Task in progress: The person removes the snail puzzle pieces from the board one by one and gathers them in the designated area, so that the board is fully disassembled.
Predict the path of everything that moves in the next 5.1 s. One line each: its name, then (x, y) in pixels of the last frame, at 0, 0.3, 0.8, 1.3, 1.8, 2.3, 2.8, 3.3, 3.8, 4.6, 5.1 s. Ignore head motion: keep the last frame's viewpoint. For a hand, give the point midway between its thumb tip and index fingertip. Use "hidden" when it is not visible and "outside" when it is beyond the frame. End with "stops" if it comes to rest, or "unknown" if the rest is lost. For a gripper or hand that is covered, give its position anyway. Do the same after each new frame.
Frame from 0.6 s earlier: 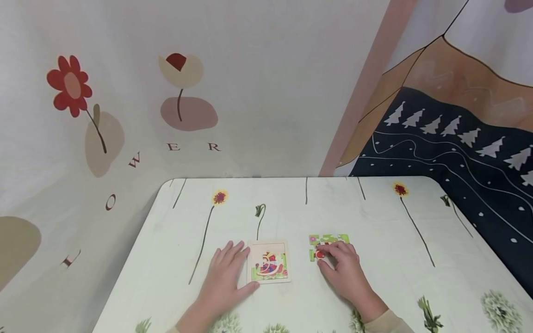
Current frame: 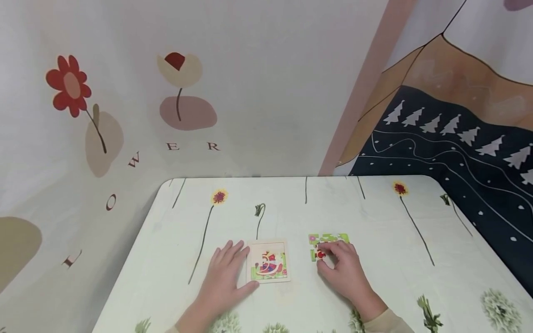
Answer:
red and yellow snail center puzzle piece: (269, 259) (269, 259) (269, 259) (269, 258) (269, 258) (269, 258) (267, 260) (269, 260) (268, 264) (267, 268) (265, 271)
right hand: (312, 255) (304, 253) (282, 258) (260, 258) (257, 258) (257, 259) (258, 258) (262, 258) (255, 265) (254, 271) (254, 274)

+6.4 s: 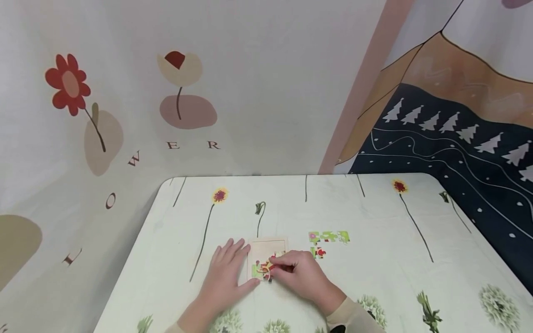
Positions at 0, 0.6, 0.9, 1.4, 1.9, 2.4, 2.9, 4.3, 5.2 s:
red and yellow snail center puzzle piece: (267, 269) (307, 255) (331, 247) (335, 250) stops
right hand: (262, 268) (302, 252) (329, 245) (332, 248) (328, 248) (329, 248) (326, 247) (266, 259) (271, 256)

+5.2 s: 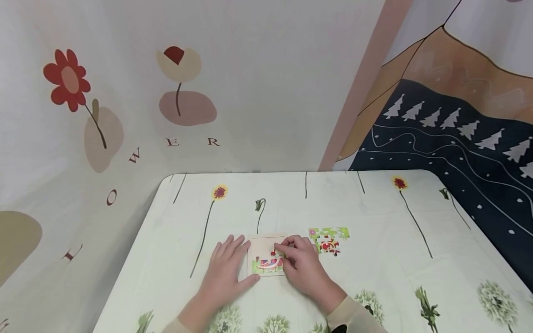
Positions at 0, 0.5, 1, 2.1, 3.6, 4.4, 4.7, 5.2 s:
green and red edge puzzle piece: (278, 253) (278, 252) (286, 249) (348, 244) stops
right hand: (271, 252) (270, 251) (280, 248) (345, 244) (336, 245) (294, 245) (273, 254) (255, 262)

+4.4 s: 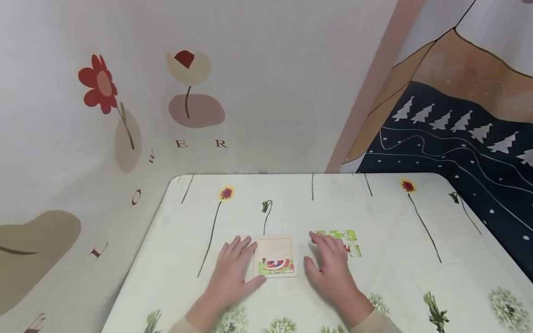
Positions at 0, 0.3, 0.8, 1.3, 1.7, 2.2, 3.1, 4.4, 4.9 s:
green corner puzzle piece: (263, 268) (263, 268) (263, 268) (263, 268) (263, 267) (264, 266) (264, 267) (295, 263) (327, 266)
right hand: (300, 246) (279, 255) (261, 263) (255, 265) (255, 266) (255, 266) (254, 268) (290, 264) (317, 267)

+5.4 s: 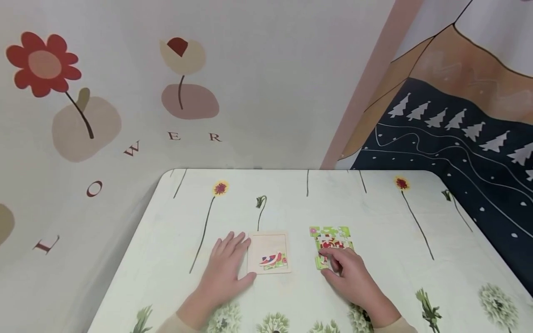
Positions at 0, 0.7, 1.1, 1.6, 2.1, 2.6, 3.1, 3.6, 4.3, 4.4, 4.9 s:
purple and red striped puzzle piece: (269, 262) (269, 262) (269, 262) (269, 262) (268, 263) (269, 263) (270, 264) (267, 264) (268, 263) (271, 263) (304, 258)
right hand: (313, 262) (314, 260) (303, 263) (272, 266) (261, 261) (261, 263) (260, 264) (259, 265) (261, 264) (265, 265) (297, 260)

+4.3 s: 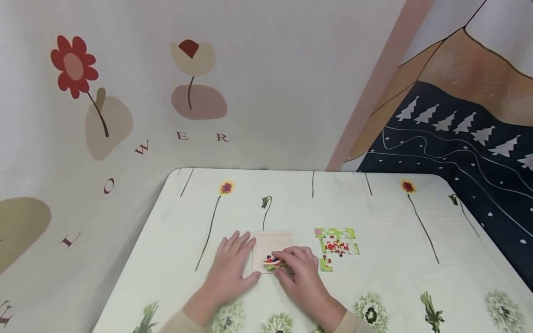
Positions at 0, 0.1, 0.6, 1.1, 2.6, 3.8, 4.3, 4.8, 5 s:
purple and red striped puzzle piece: (273, 263) (276, 262) (309, 258) (342, 259) (339, 264) (344, 264) stops
right hand: (266, 264) (270, 264) (302, 260) (336, 263) (320, 260) (276, 258) (277, 256) (273, 260) (273, 261)

